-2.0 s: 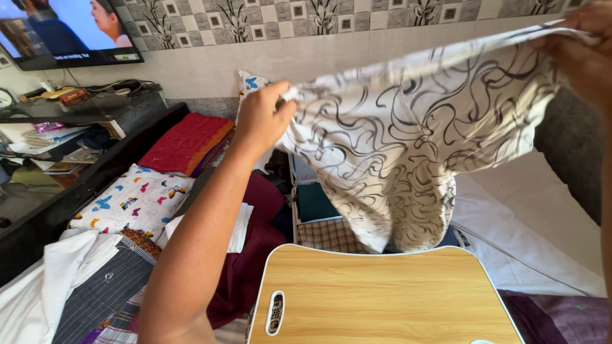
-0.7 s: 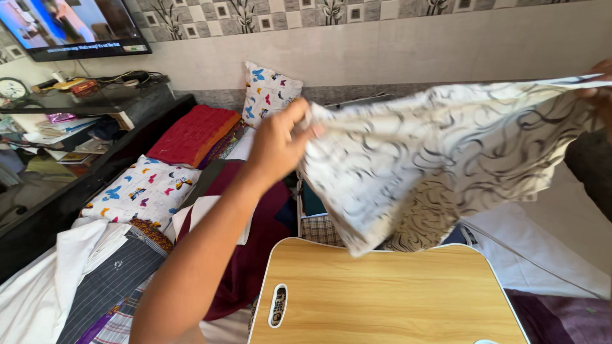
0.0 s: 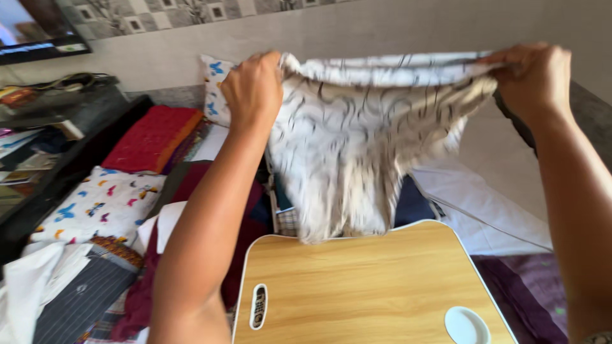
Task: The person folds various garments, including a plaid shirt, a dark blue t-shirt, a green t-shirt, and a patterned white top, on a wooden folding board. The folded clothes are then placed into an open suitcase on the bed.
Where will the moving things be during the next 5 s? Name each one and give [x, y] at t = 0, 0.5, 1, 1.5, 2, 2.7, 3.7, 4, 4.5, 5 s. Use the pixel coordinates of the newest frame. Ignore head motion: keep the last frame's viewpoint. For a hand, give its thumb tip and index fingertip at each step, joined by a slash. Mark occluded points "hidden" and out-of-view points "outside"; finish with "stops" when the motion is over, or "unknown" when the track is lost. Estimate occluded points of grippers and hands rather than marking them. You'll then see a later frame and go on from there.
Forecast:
white top with black swirl pattern: [359, 134] [379, 251] [347, 280] [355, 246] [351, 261] [354, 260] [350, 260] [355, 261] [359, 256] [353, 262]
left hand: [274, 65]/[272, 61] [260, 247]/[269, 235] [244, 335]/[259, 320] [325, 332]/[319, 316] outside/[320, 324] outside/[314, 331] [319, 331]/[294, 300] [320, 323]/[298, 294] [305, 332]/[298, 310] outside
right hand: [500, 71]/[490, 65] [446, 266]/[442, 260] outside [313, 271]/[307, 262] [362, 305]/[361, 274] [360, 296]/[365, 289] [356, 304]/[356, 278] [361, 305]/[361, 286] [352, 290]/[343, 267] [358, 295]/[350, 270]

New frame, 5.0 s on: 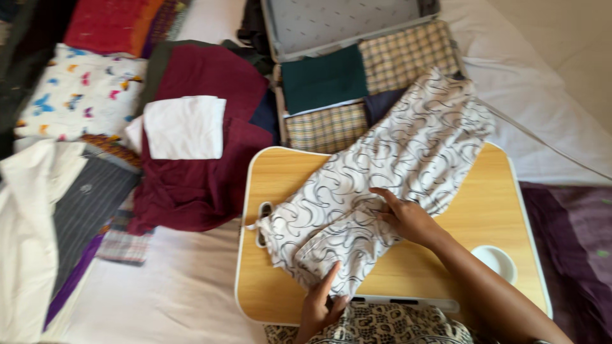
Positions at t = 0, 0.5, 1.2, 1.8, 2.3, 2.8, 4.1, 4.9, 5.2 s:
white top with black swirl pattern: [378, 182] [378, 184] [368, 187] [351, 195] [349, 190] [368, 196] [378, 190] [390, 194] [385, 194]
left hand: [343, 295]/[334, 264] [350, 300]/[338, 271] [304, 275]/[259, 257] [270, 265]/[241, 235] [357, 266]/[355, 235] [371, 264]/[371, 256] [350, 255]/[359, 246] [355, 273]/[355, 246] [345, 265]/[350, 262]
right hand: [380, 217]/[373, 190] [392, 248]/[383, 217] [364, 262]/[345, 250] [378, 223]/[368, 223] [456, 146]/[479, 144] [528, 159]/[531, 156] [528, 179]/[543, 173] [542, 176]/[560, 167] [535, 169]/[551, 160]

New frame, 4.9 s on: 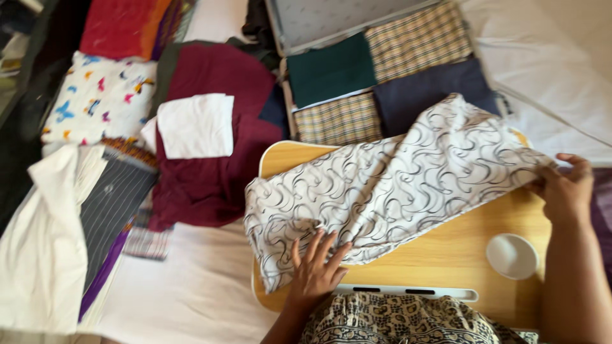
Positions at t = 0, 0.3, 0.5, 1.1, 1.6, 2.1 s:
white top with black swirl pattern: [382, 191] [378, 191] [377, 191] [373, 167] [336, 136] [371, 198]
left hand: [347, 270]/[346, 244] [338, 262]/[343, 260] [326, 269]/[320, 270] [212, 188]/[188, 179] [156, 126]/[150, 107] [280, 245]/[292, 235]
right hand: [538, 168]/[557, 158] [531, 162]/[547, 152] [542, 156]/[555, 146] outside [553, 64]/[538, 61] [536, 234]/[521, 224]

